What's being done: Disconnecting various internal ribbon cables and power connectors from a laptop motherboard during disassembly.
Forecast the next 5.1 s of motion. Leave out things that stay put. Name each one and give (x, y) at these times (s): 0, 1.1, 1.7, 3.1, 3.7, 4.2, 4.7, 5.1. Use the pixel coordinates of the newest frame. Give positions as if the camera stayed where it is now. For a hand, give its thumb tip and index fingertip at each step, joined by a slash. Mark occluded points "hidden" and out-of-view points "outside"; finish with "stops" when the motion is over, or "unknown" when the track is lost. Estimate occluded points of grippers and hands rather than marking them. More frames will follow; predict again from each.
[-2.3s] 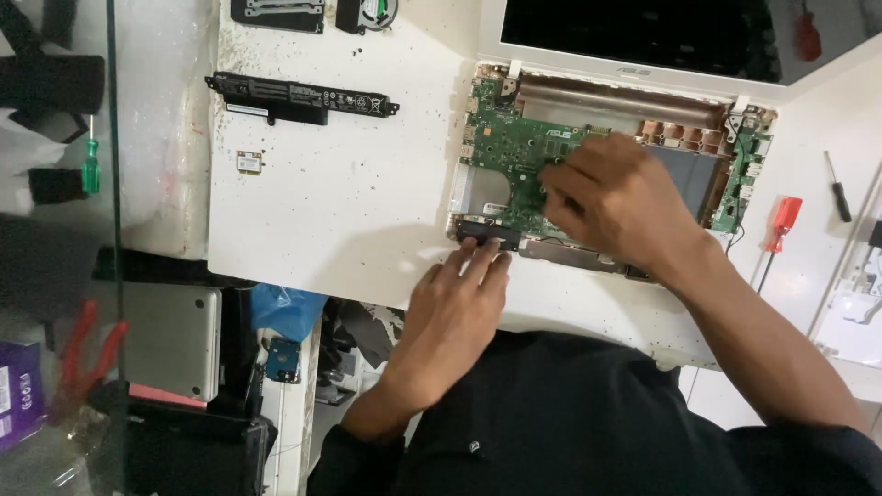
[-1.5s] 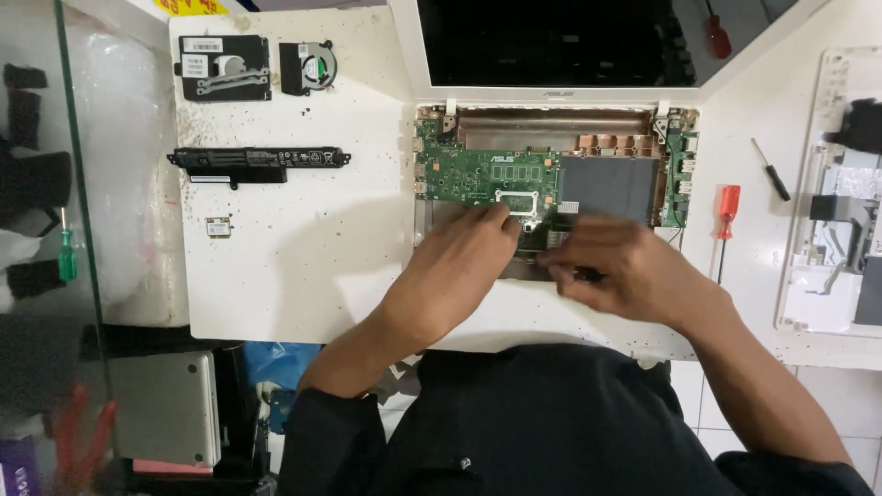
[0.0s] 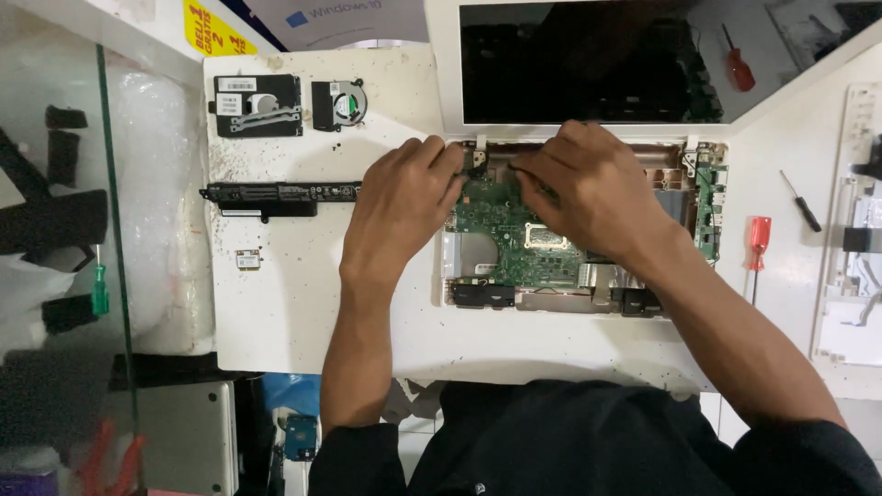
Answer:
left hand: (457, 178)/(457, 171) (420, 181)/(433, 163) (454, 172)/(456, 161) (538, 211)/(549, 206) (533, 211)/(546, 202) (536, 212)/(550, 205) (529, 210)/(545, 203) (517, 197)/(528, 195)
right hand: (515, 175)/(521, 169) (428, 203)/(447, 204) (483, 205)/(482, 202) (702, 176)/(703, 165) (688, 183)/(679, 169) (657, 167)/(654, 161) (677, 161)/(679, 153) (646, 172)/(635, 162)

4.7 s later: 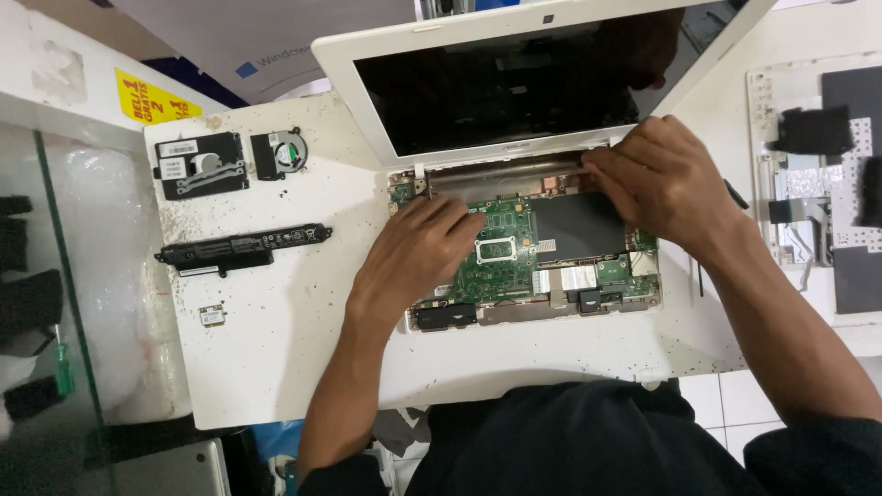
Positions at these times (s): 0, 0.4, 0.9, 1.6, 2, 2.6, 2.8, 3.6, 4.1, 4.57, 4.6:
left hand: (464, 231)/(476, 223) (450, 220)/(459, 217) (410, 207)/(414, 190) (408, 208)/(404, 212) (411, 210)/(407, 217) (409, 208)/(404, 214) (410, 208)/(404, 214) (414, 212)/(405, 214) (403, 211)/(407, 207) (410, 215)/(406, 215) (411, 215)/(406, 216)
right hand: (591, 166)/(589, 159) (563, 180)/(551, 173) (567, 190)/(553, 181) (481, 375)/(482, 374) (477, 289)/(478, 276) (435, 233)/(430, 217) (433, 235)/(428, 219) (438, 236)/(429, 221) (439, 233)/(429, 218) (441, 232)/(430, 209) (442, 231)/(430, 208)

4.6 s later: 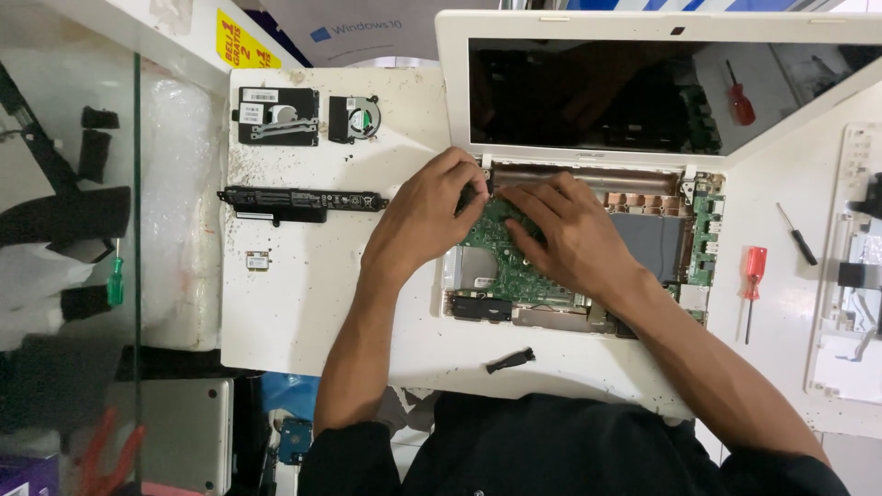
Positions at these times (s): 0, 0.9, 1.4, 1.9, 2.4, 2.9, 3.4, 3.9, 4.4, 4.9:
left hand: (483, 200)/(477, 200) (479, 195)/(475, 195) (463, 190)/(472, 186) (472, 189)/(469, 185) (476, 189)/(469, 184) (473, 189)/(461, 186) (469, 190)/(460, 191) (463, 192)/(462, 189) (467, 193)/(459, 188) (463, 192)/(453, 189)
right hand: (507, 223)/(500, 197) (508, 220)/(493, 209) (508, 223)/(491, 207) (506, 220)/(489, 205) (506, 211)/(489, 194) (510, 217)/(487, 204) (513, 223)/(488, 208) (483, 198)/(482, 182) (490, 197)/(493, 186) (497, 199)/(495, 193)

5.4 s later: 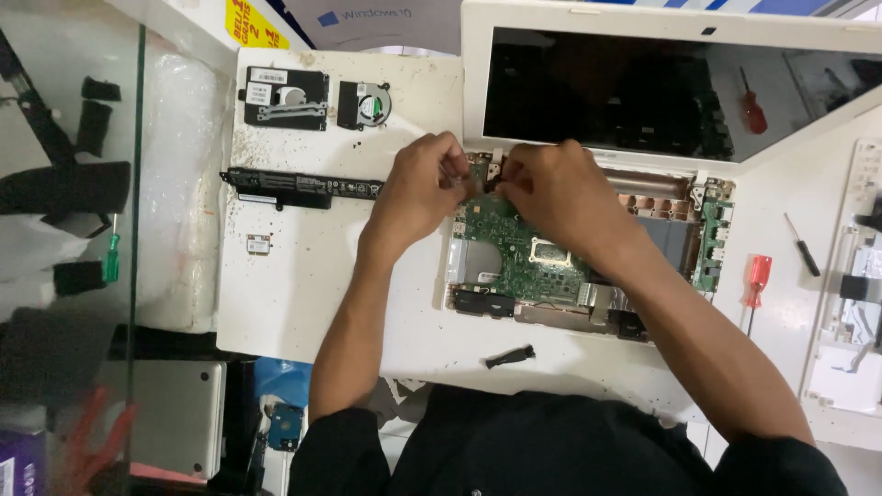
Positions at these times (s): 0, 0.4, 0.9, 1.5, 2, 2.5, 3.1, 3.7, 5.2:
small black brush: (510, 355) (495, 360) (498, 357) hidden hidden hidden hidden hidden (490, 186)
left hand: (466, 188)/(460, 177) (498, 189)/(479, 180) (497, 191)/(487, 189) (482, 198)/(484, 190) (464, 204)/(479, 180) (471, 211)/(481, 188) (463, 222)/(458, 213) (463, 249)/(454, 211) (468, 254)/(450, 226)
right hand: (513, 194)/(507, 188) (516, 353)/(512, 352) (513, 356)/(515, 358) (491, 230)/(491, 224) (493, 209)/(490, 199) (493, 217)/(496, 207) (481, 211)/(487, 213) (474, 226)/(486, 218) (491, 183)/(492, 182)

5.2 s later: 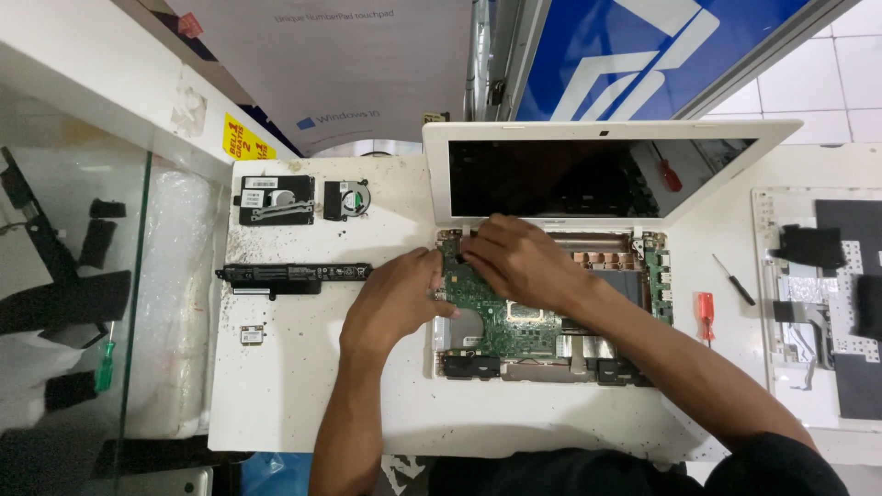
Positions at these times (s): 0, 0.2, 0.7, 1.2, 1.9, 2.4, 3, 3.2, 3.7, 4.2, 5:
small black brush: (463, 258) (466, 254) (465, 257) (464, 260) (467, 259) (470, 292) hidden hidden hidden hidden hidden
left hand: (451, 319)/(433, 296) (453, 318)/(432, 294) (454, 318)/(435, 297) (452, 319)/(433, 296) (455, 319)/(436, 293) (452, 317)/(436, 295) (453, 317)/(438, 288) (452, 317)/(435, 284) (451, 319)/(433, 278) stops
right hand: (464, 255)/(465, 254) (465, 284)/(462, 280) (458, 284)/(462, 282) (466, 271)/(465, 269) (469, 254)/(472, 248) (456, 299)/(459, 296) (453, 287)/(459, 283) (438, 282)/(443, 280) (445, 274)/(455, 273) stops

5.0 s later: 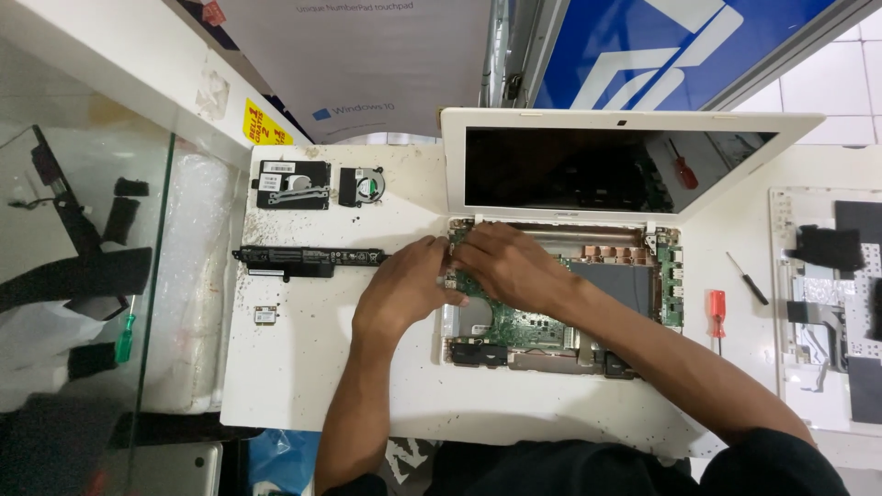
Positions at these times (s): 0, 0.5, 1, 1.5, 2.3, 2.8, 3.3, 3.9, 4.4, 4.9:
right hand: (460, 264)/(463, 264) (460, 259)/(471, 261) (452, 275)/(458, 274) (460, 268)/(469, 264) (459, 270)/(461, 264) (457, 268)/(459, 262) (457, 270)/(458, 266) (454, 285)/(467, 285) (460, 288)/(462, 285) (463, 290)/(472, 284)

